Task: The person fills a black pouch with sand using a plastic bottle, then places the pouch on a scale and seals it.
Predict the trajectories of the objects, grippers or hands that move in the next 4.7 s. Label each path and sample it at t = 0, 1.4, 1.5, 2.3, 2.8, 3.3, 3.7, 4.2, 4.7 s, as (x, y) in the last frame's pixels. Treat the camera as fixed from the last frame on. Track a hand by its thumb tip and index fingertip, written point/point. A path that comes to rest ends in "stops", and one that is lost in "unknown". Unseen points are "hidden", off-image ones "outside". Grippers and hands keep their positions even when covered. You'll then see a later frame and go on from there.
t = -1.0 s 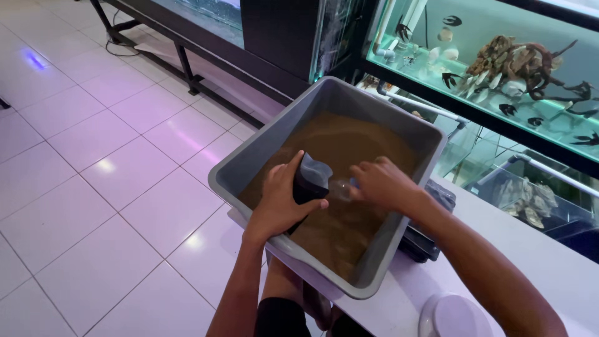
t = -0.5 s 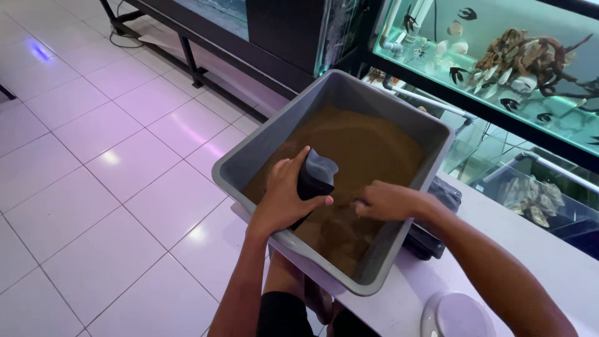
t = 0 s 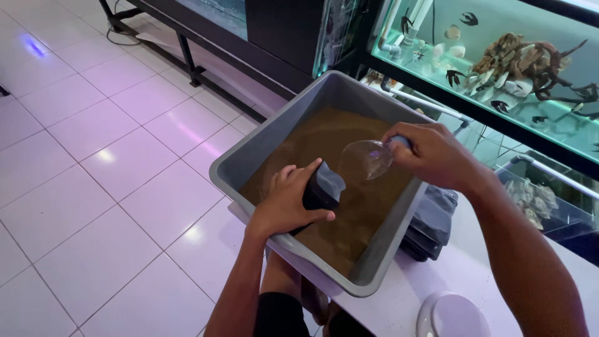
clear plastic bottle scoop: (369, 158) (372, 164) (371, 150) (344, 196) (355, 201) (355, 165) (351, 184) (349, 213) (368, 162)
left hand: (334, 220)/(317, 159) (332, 209)/(308, 153) (335, 216)/(315, 158) (331, 210)/(309, 154) (332, 210)/(311, 153) (335, 221)/(320, 162) (329, 207)/(307, 153) (330, 207)/(307, 154) (335, 221)/(319, 162)
right hand: (386, 140)/(384, 150) (392, 145)/(386, 158) (397, 130)/(389, 140) (346, 195)/(354, 184) (361, 194)/(376, 207) (371, 158)/(376, 155) (359, 185)/(368, 172) (358, 218)/(371, 223) (387, 137)/(384, 153)

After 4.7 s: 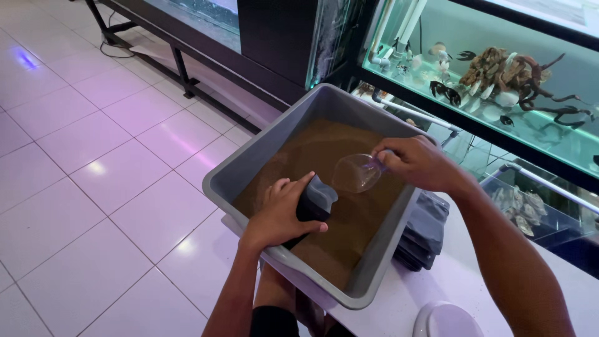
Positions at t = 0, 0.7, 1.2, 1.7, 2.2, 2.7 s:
black pouch: (314, 203) (305, 192) (308, 196) (309, 204) (304, 193) (306, 194)
clear plastic bottle scoop: (359, 172) (331, 225) (359, 203) (342, 177) (332, 202) (340, 221)
left hand: (328, 232)/(312, 173) (322, 217)/(297, 162) (323, 222)/(302, 166) (327, 231)/(311, 174) (321, 215)/(297, 164) (322, 218)/(300, 165)
right hand: (377, 148)/(375, 164) (332, 230)/(352, 224) (364, 182)/(369, 193) (355, 173)/(359, 163) (336, 204)/(339, 192) (350, 213)/(356, 219)

